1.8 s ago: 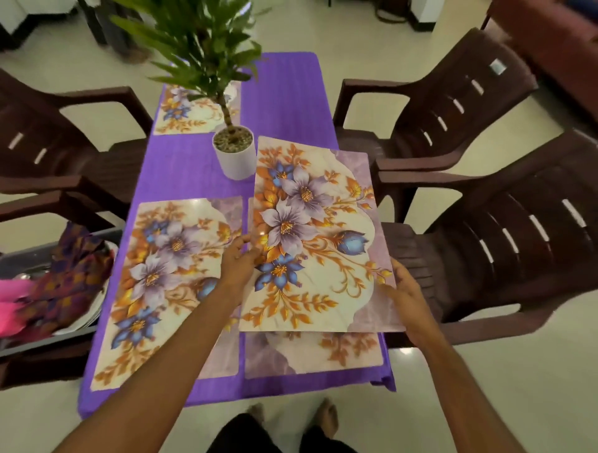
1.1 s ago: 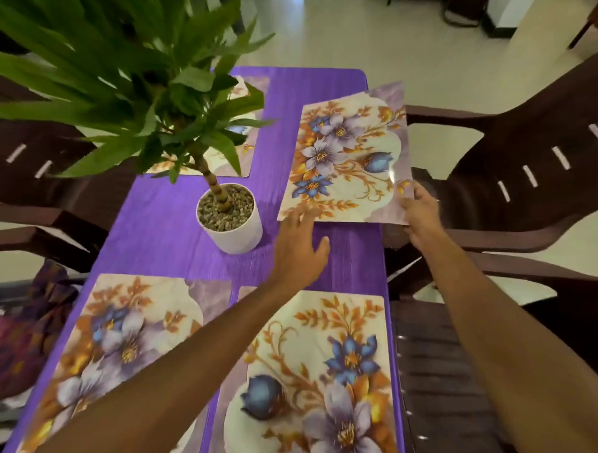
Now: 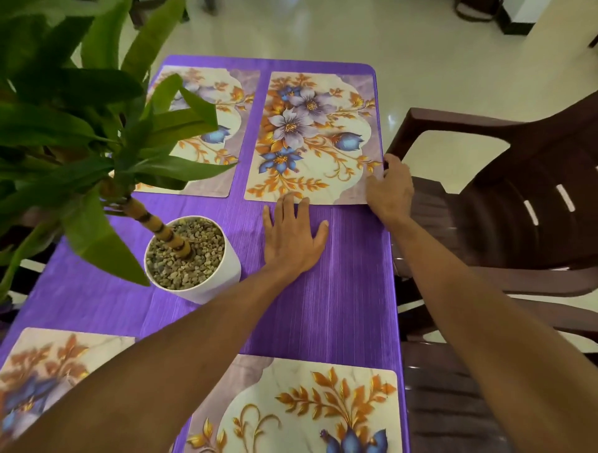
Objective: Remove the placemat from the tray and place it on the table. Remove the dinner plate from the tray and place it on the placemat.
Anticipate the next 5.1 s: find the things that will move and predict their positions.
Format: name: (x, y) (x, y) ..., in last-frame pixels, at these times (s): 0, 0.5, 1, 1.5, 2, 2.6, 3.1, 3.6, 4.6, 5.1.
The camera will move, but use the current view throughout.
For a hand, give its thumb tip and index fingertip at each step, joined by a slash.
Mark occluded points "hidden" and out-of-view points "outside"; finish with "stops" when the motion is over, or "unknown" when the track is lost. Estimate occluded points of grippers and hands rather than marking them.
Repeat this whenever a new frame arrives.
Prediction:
left hand: (323, 221)/(305, 201) (324, 222)/(302, 199) (324, 222)/(302, 197) (324, 222)/(301, 196) (322, 222)/(300, 195) (217, 406)/(227, 383) outside outside outside outside
right hand: (368, 170)/(382, 159) (343, 203)/(354, 189) (346, 201)/(353, 185) (346, 200)/(354, 182) (341, 242)/(346, 220) (314, 395)/(311, 380) outside outside outside outside/(8, 373)

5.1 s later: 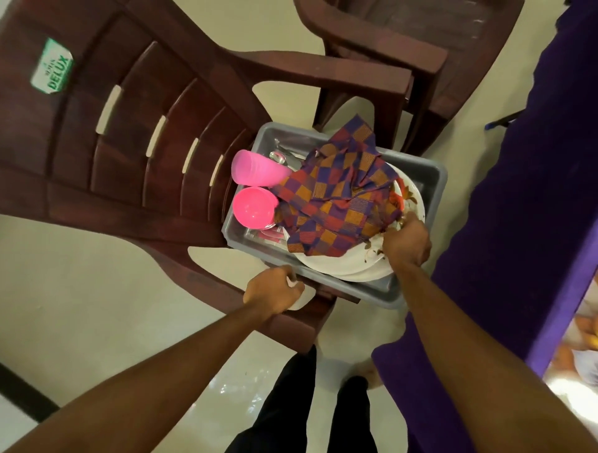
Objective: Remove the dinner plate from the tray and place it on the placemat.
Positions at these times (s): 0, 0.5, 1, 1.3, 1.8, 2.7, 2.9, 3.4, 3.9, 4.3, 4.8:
white rose-patterned dinner plate: (360, 221) (359, 221) (503, 246) outside outside outside outside outside outside stops
white rose-patterned dinner plate: hidden hidden (364, 242) (364, 242) (364, 242) (364, 242) (364, 242) (364, 242) (364, 242) (360, 223) (359, 220)
purple and orange checkered cloth: (336, 192) (336, 192) (336, 192) (336, 192) (336, 192) (336, 192) (336, 192) (336, 192) (336, 192) (329, 193) (311, 196)
left hand: (302, 279)/(295, 279) (317, 285)/(313, 290) (340, 313)/(341, 319) (422, 364)/(434, 368) (553, 448)/(521, 383) (539, 433)/(524, 377) (544, 434)/(527, 379) (545, 433)/(522, 378) (358, 320)/(366, 308) (368, 250)/(373, 233) (367, 223)/(363, 200)
right hand: (395, 227)/(400, 221) (394, 222)/(399, 216) outside outside outside outside outside outside (442, 305)/(428, 288) (408, 217)/(409, 211) (400, 212)/(409, 208)

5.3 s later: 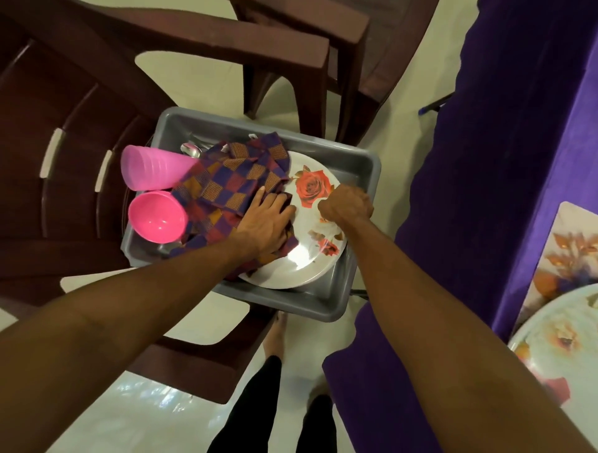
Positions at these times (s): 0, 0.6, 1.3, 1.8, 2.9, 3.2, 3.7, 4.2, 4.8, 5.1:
white rose-patterned dinner plate: (292, 219) (283, 217) (467, 240) outside outside outside outside outside stops
white rose-patterned dinner plate: hidden hidden (325, 267) (325, 267) (325, 267) (325, 267) (325, 267) (325, 267) (297, 236) (291, 221)
left hand: (287, 229)/(292, 209) (276, 229)/(282, 208) (320, 247)/(324, 229) outside outside outside outside outside (255, 306)/(260, 294) (302, 252)/(305, 232)
right hand: (322, 203)/(341, 193) (321, 199)/(323, 197) outside outside outside outside outside outside (307, 264)/(319, 244) (324, 219)/(338, 202)

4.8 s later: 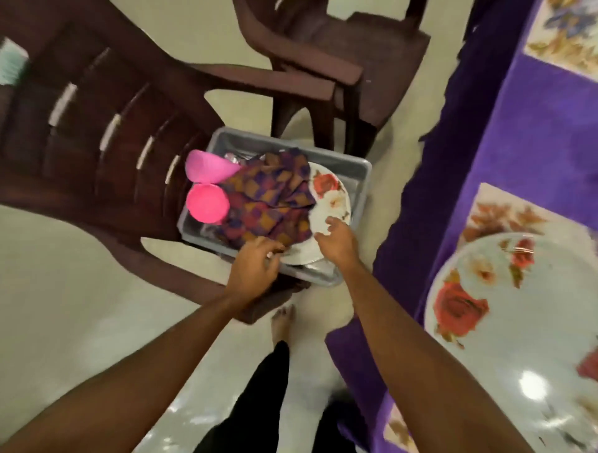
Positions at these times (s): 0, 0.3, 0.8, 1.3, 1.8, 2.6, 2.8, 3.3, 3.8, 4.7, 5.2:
white rose-patterned dinner plate: (308, 215) (305, 212) (303, 214) (303, 216) (297, 211) (434, 137) (486, 96) outside outside outside outside
left hand: (276, 256)/(280, 251) (312, 233)/(315, 220) (299, 220)/(302, 205) (296, 221)/(298, 205) (286, 218)/(290, 205) (321, 193)/(325, 189) (369, 172)/(378, 168) (546, 45)/(523, 28) (558, 42)/(547, 19) stops
right hand: (314, 234)/(324, 223) (330, 210)/(341, 199) (330, 205)/(349, 190) (332, 199)/(348, 193) (330, 189)/(335, 188) (572, 143)/(570, 129) outside outside outside outside outside

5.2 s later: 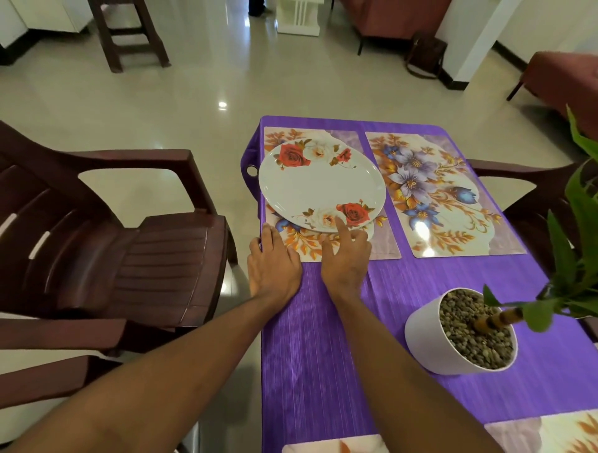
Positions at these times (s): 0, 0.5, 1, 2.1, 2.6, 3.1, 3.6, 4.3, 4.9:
white rose-patterned dinner plate: (321, 184) (323, 182) (311, 178) stops
white rose-patterned dinner plate: outside outside outside outside outside outside outside (597, 413) (479, 229)
left hand: (291, 245)/(273, 226) (291, 245)/(273, 226) (287, 249)/(273, 231) outside outside outside outside outside (508, 317)/(477, 290)
right hand: (326, 235)/(339, 217) (331, 228)/(339, 217) (331, 250)/(340, 236) outside outside outside outside outside (571, 276)/(578, 269)

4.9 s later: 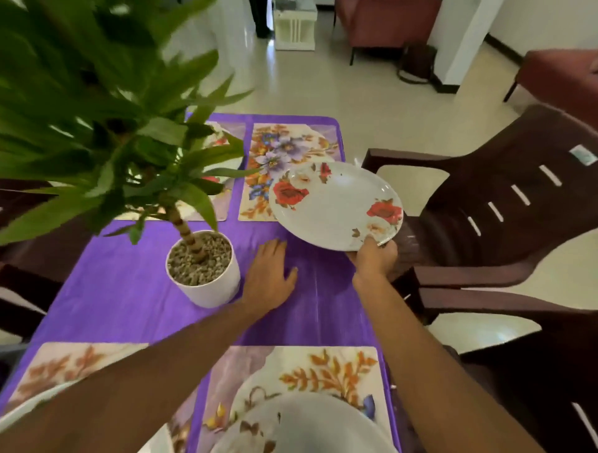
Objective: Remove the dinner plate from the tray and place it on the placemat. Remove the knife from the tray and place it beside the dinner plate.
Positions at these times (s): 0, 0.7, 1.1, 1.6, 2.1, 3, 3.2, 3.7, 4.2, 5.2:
white rose-patterned dinner plate: (335, 205) (306, 169) (304, 168) (302, 164) (299, 163) (296, 164) (296, 164) (296, 164) (296, 164) hidden
left hand: (293, 269)/(279, 247) (299, 229)/(288, 218) (300, 229)/(288, 217) (300, 229)/(288, 216) (299, 229)/(288, 216) (300, 231)/(288, 218) (308, 249)/(296, 234) (259, 392)/(258, 383) outside outside
right hand: (363, 237)/(374, 231) (335, 190)/(341, 189) (331, 192)/(336, 188) (332, 189)/(334, 187) (329, 187)/(332, 186) (319, 232)/(316, 229) (330, 265)/(330, 251) (323, 371)/(317, 365) outside outside

